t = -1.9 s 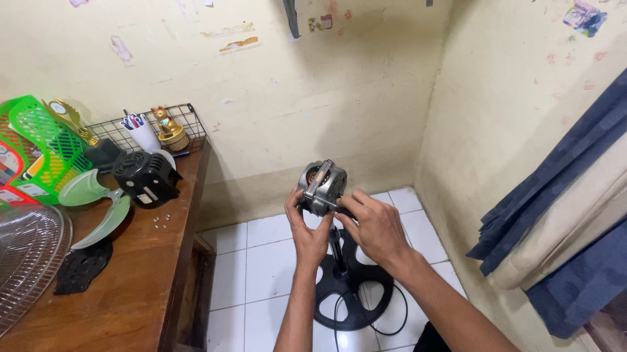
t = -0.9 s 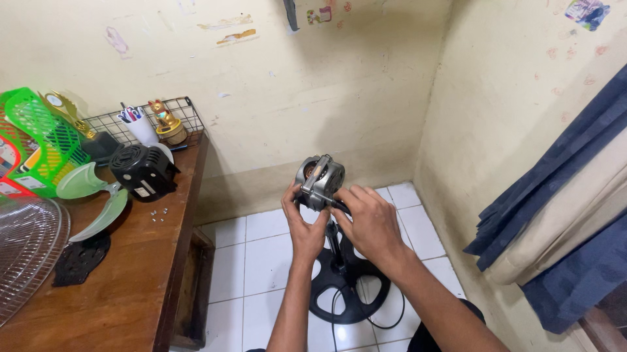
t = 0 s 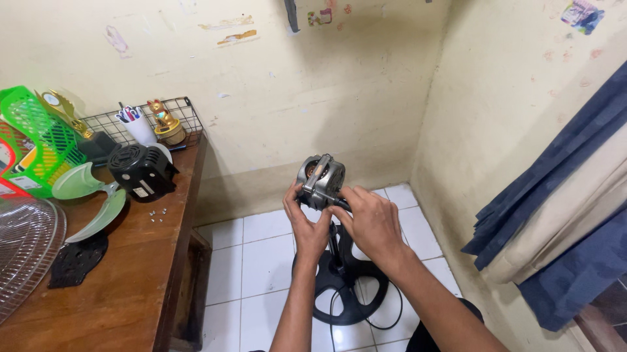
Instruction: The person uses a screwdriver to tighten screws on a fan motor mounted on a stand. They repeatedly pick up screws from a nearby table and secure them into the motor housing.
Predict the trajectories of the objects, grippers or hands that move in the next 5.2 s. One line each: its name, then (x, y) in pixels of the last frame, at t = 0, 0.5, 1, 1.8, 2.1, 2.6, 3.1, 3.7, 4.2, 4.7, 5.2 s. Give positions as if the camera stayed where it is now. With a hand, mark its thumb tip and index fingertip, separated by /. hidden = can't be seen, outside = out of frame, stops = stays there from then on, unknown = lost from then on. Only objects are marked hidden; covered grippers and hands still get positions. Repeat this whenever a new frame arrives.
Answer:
right hand: (330, 210)/(342, 197) (337, 197)/(348, 203) (337, 213)/(341, 200) (337, 210)/(340, 196) (338, 201)/(348, 203) (338, 206)/(344, 201) (337, 210)/(339, 195) (337, 206)/(343, 202) (334, 201)/(344, 201) (332, 205)/(341, 203) (329, 204)/(342, 191)

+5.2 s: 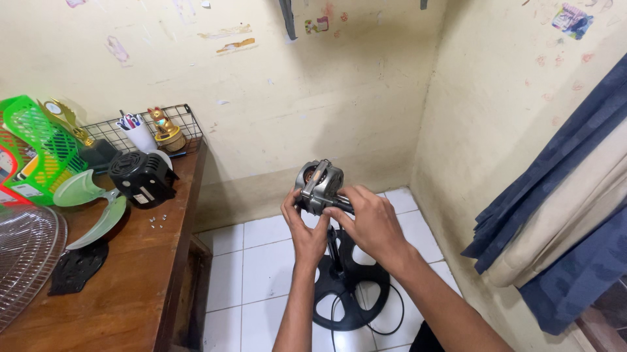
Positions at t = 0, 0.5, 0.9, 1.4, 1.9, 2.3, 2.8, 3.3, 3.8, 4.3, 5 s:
right hand: (329, 209)/(341, 195) (333, 211)/(341, 208) (332, 217)/(339, 202) (335, 211)/(342, 206) (335, 212)/(344, 198) (337, 207)/(347, 211) (337, 208)/(343, 199) (342, 204)/(348, 206) (340, 209)/(345, 196) (341, 203)/(347, 206) (340, 200)/(347, 199)

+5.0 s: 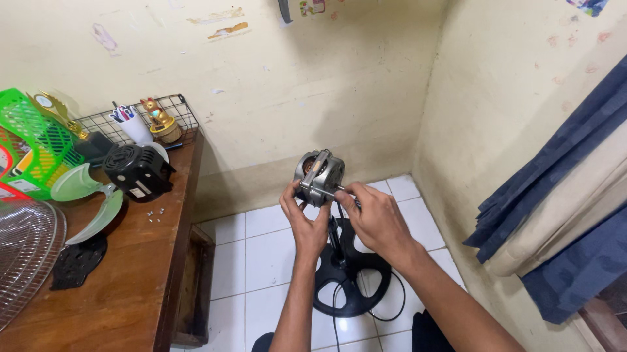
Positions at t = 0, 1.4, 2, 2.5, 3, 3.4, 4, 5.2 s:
right hand: (339, 195)/(347, 193) (336, 197)/(348, 203) (332, 206)/(342, 193) (334, 207)/(342, 200) (335, 199)/(352, 204) (333, 203)/(344, 203) (332, 205)/(342, 186) (339, 194)/(353, 202)

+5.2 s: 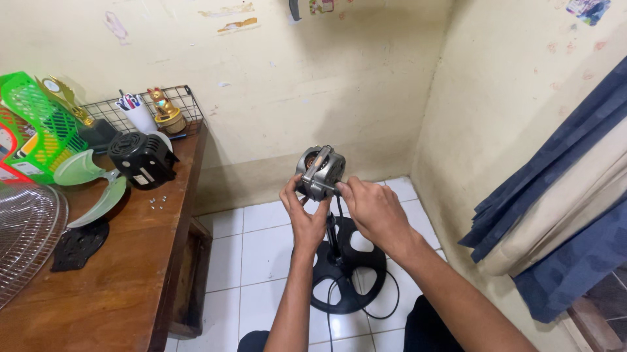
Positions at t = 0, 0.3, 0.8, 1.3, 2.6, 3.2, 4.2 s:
left hand: (330, 196)/(300, 175) (332, 196)/(301, 175) (330, 197)/(300, 174) (330, 195)/(299, 175) (330, 197)/(300, 177) (330, 197)/(298, 177) (300, 176)/(303, 170)
right hand: (339, 186)/(352, 195) (337, 196)/(350, 195) (333, 202)/(342, 188) (334, 200)/(341, 190) (334, 190)/(349, 197) (336, 201)/(340, 188) (341, 182)/(349, 181)

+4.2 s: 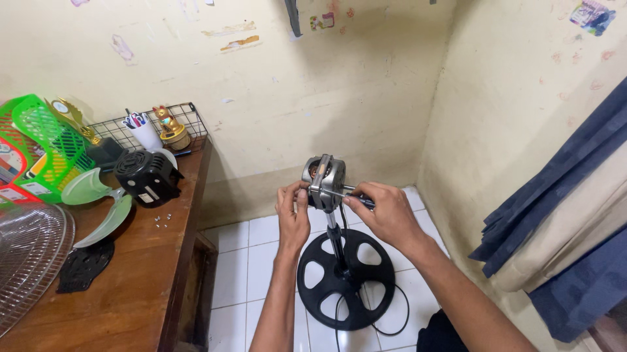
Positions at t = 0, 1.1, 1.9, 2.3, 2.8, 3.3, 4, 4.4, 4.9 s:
black-handled screwdriver: (358, 199) (354, 193) (355, 194) (354, 218) (355, 288) (358, 296) (358, 291) (378, 271) (363, 197)
small metal nut: hidden hidden (298, 190) (298, 221) (332, 290) (336, 294) (344, 297) (312, 257) (296, 195)
left hand: (305, 192)/(308, 186) (306, 186)/(303, 182) (300, 189)/(298, 189) (294, 224)/(302, 223) (326, 289)/(339, 293) (338, 294)/(339, 308) (342, 308)/(343, 296) (310, 262)/(312, 253) (292, 199)/(296, 195)
right hand: (347, 199)/(355, 198) (346, 200)/(352, 187) (349, 199)/(353, 187) (360, 217)/(351, 215) (338, 298)/(338, 289) (343, 301)/(342, 297) (350, 303)/(343, 305) (378, 265)/(363, 262) (346, 208)/(352, 206)

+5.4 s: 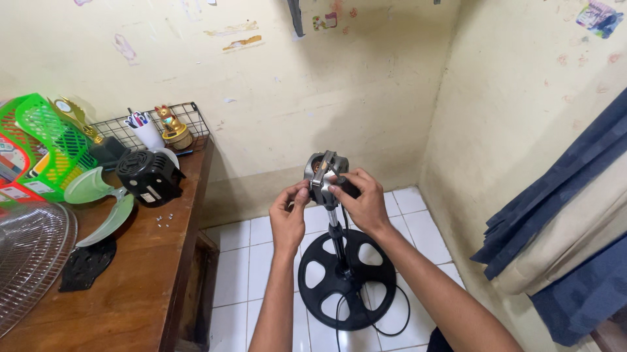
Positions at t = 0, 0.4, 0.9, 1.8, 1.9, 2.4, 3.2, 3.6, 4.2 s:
black-handled screwdriver: (344, 184) (339, 186) (339, 186) (386, 302) (381, 301) (381, 305) stops
long silver bolt: (318, 184) (321, 182) (323, 185) (356, 301) (352, 300) (351, 304) (352, 306) stops
small metal nut: (307, 188) (307, 186) (307, 184) (343, 302) (339, 301) (342, 303) (346, 305) stops
left hand: (305, 190)/(308, 184) (305, 188)/(310, 185) (305, 187)/(309, 186) (341, 303)/(340, 293) (337, 305)/(338, 296) (343, 308)/(342, 300) (345, 310)/(345, 302) (345, 312)/(334, 293) (345, 311)/(346, 308)
right hand: (330, 188)/(333, 178) (329, 189)/(330, 178) (333, 188)/(335, 178) (363, 301)/(359, 294) (359, 300)/(358, 294) (357, 302)/(358, 297) (358, 303)/(361, 304) (358, 306)/(359, 306) (358, 308)/(357, 307)

